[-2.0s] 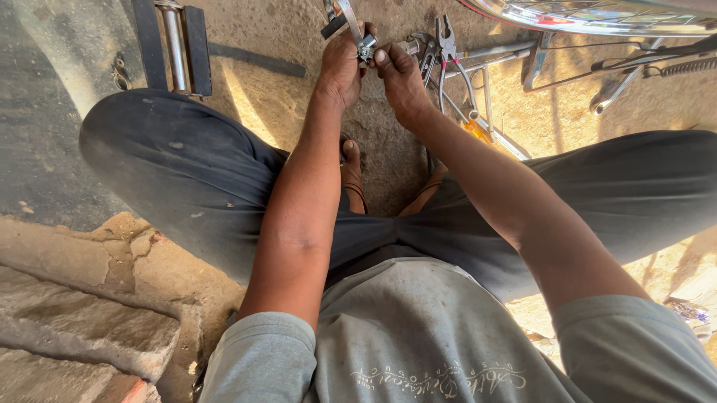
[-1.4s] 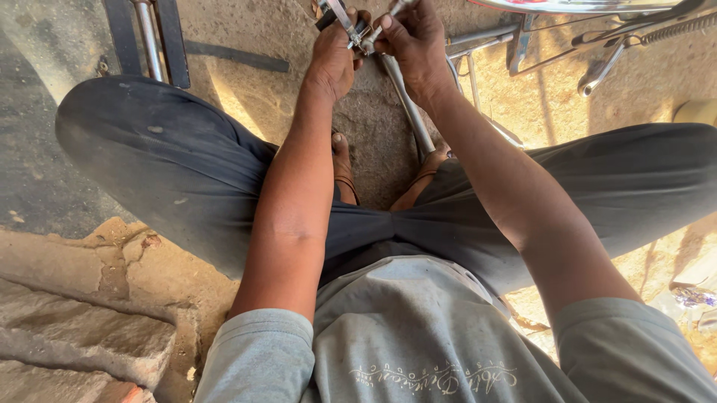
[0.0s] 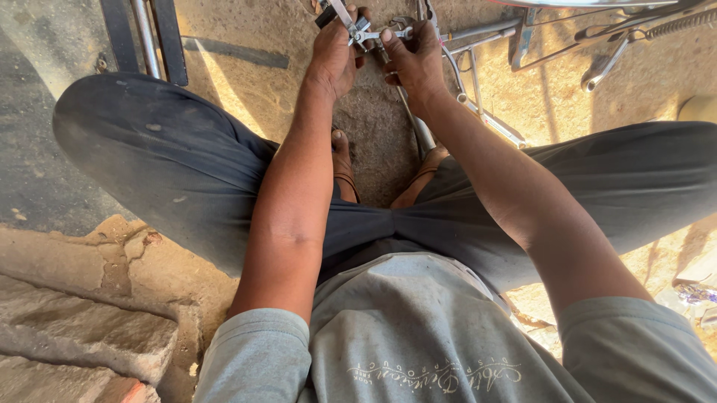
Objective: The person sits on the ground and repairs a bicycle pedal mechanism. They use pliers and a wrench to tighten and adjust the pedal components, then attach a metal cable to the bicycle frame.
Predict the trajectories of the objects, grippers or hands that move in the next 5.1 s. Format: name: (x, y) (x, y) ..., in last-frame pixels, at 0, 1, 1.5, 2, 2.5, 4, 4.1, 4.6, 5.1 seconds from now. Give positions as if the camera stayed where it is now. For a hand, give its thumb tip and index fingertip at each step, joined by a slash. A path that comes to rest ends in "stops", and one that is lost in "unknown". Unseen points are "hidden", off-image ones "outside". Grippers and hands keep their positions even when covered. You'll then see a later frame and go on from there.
chrome brake caliper with black pads: (345, 18) (351, 18) (350, 18) (347, 16) (353, 10) (326, 0) (323, 1) (328, 17) (339, 20)
small steel wrench: (392, 35) (380, 41) hidden hidden hidden (382, 21) (382, 22) (358, 40) (355, 41)
left hand: (352, 7)/(371, 19) (353, 7)/(370, 22) (352, 9)/(372, 20) (350, 11)/(369, 20) (345, 4)/(365, 9) (354, 6)/(331, 3) (353, 9)/(337, 9) (324, 7)/(342, 16) (327, 5)/(356, 25)
right hand: (386, 33)/(406, 33) (380, 32)/(390, 30) (376, 29)/(386, 38) (374, 31)/(382, 44) (380, 23)/(389, 33) (382, 23)/(385, 18) (382, 23)/(385, 20) (362, 37)/(367, 37) (356, 41)/(360, 43)

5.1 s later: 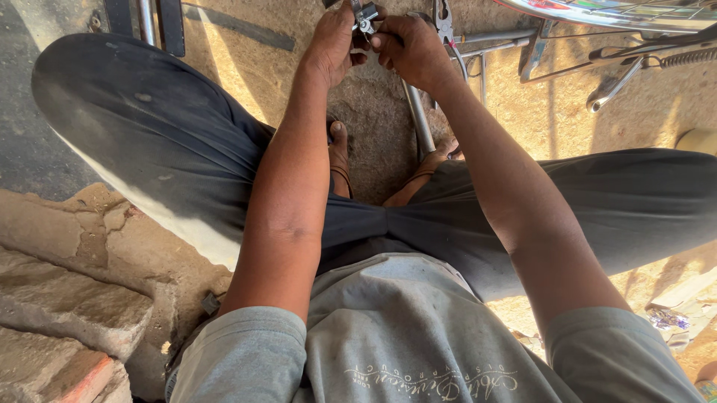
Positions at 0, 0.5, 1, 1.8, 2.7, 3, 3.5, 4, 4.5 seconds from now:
chrome brake caliper with black pads: (358, 13) (358, 11) (359, 6) (360, 8) outside outside outside outside outside
small steel wrench: (373, 37) (371, 45) (369, 52) (372, 47) (377, 95) stops
left hand: outside/(374, 21) outside/(379, 22) outside/(381, 15) outside/(381, 12) outside outside outside outside outside
right hand: (374, 37)/(378, 39) (376, 33)/(382, 41) (368, 40)/(364, 58) (365, 34)/(363, 52) (369, 71)/(374, 62) (390, 27)/(388, 15) (407, 30)/(405, 22) (406, 40)/(405, 29) (422, 36)/(421, 21)

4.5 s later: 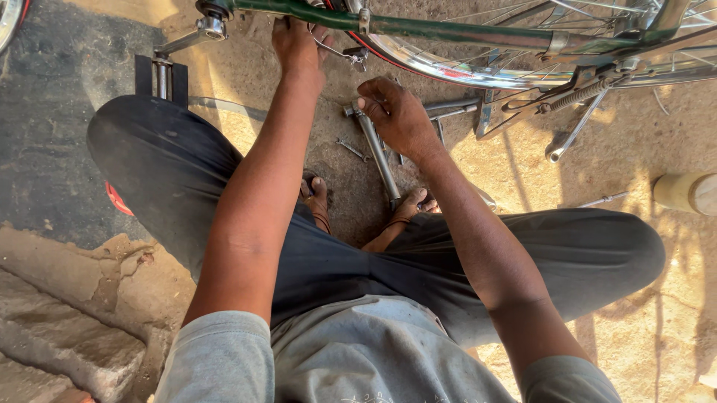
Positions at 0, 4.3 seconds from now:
steel-handled hammer: (375, 149) (371, 96)
right hand: (360, 101)/(364, 91) (375, 120)/(387, 115)

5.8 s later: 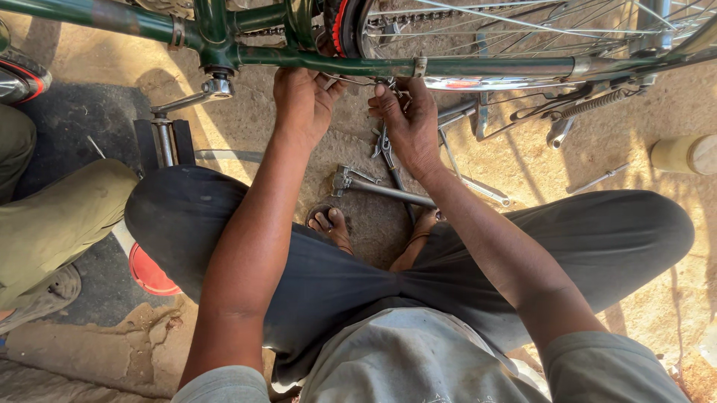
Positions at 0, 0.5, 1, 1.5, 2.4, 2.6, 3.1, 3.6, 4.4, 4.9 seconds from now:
pliers with pink-marked handles: (384, 143) (384, 143) (384, 143) (384, 143) (395, 129) (395, 127) (357, 135) (279, 122) (269, 115) (291, 114)
left hand: (307, 49)/(321, 48) (298, 48)/(311, 46) (297, 49)/(310, 48) (286, 52)/(293, 54) (280, 53)/(294, 58) (280, 52)/(294, 54) (286, 50)/(294, 57) (290, 51)/(290, 52) (287, 51)/(296, 49) (296, 52)/(296, 49)
right hand: (378, 88)/(384, 85) (370, 90)/(380, 86) (372, 92)/(381, 90) (379, 91)/(394, 88) (391, 146)/(412, 147) (394, 156)/(409, 148) (360, 144)/(378, 162) (304, 134)/(300, 128) (286, 127)/(284, 126) (305, 142)/(294, 124)

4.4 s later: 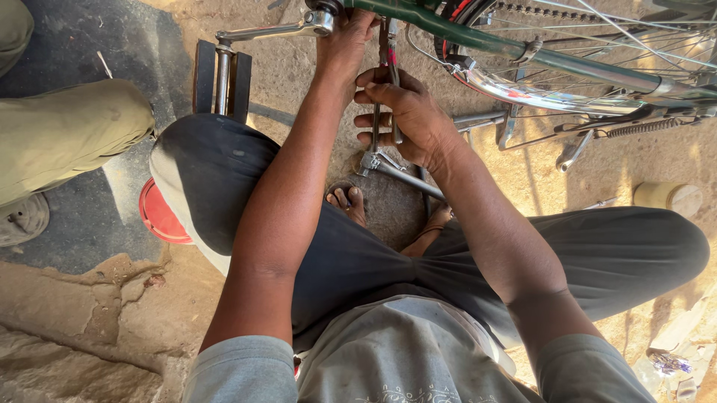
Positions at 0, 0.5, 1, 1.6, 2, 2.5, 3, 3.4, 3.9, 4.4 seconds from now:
chrome brake caliper with black pads: (423, 53) (426, 54) (422, 52) (424, 51) (393, 65) (372, 69) (381, 61) (386, 56) stops
pliers with pink-marked handles: (389, 58) (384, 69) (386, 80) (401, 166) stops
left hand: (371, 8)/(373, 10) (377, 13)/(370, 11) (379, 15)/(373, 24) (381, 20)/(379, 20) (372, 24)/(367, 27) (367, 26)/(359, 33) (373, 29)/(364, 32) (376, 26)/(365, 31) (376, 24)/(373, 34) (379, 21)/(375, 33)
right hand: (370, 83)/(362, 82) (370, 105)/(363, 85) (373, 115)/(373, 97) (450, 75)/(470, 75) (423, 79)/(435, 76) (380, 95)/(393, 73) (375, 96)/(374, 79) (383, 90)/(379, 81) (388, 92)/(392, 78) (390, 91)/(395, 79)

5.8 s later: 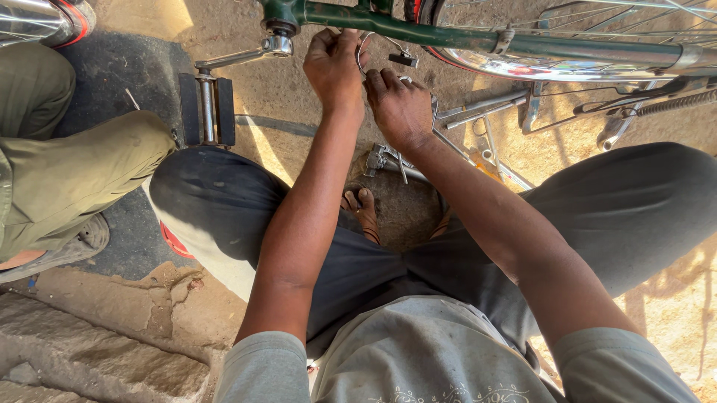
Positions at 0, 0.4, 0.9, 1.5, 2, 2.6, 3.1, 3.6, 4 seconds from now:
right hand: (368, 89)/(375, 80) (369, 87)/(375, 77) (370, 87)/(375, 76) (376, 85)/(377, 70) (379, 85)/(380, 68) (378, 80)/(380, 64) (377, 82)/(381, 67) (378, 79)/(379, 64) (381, 84)/(378, 64)

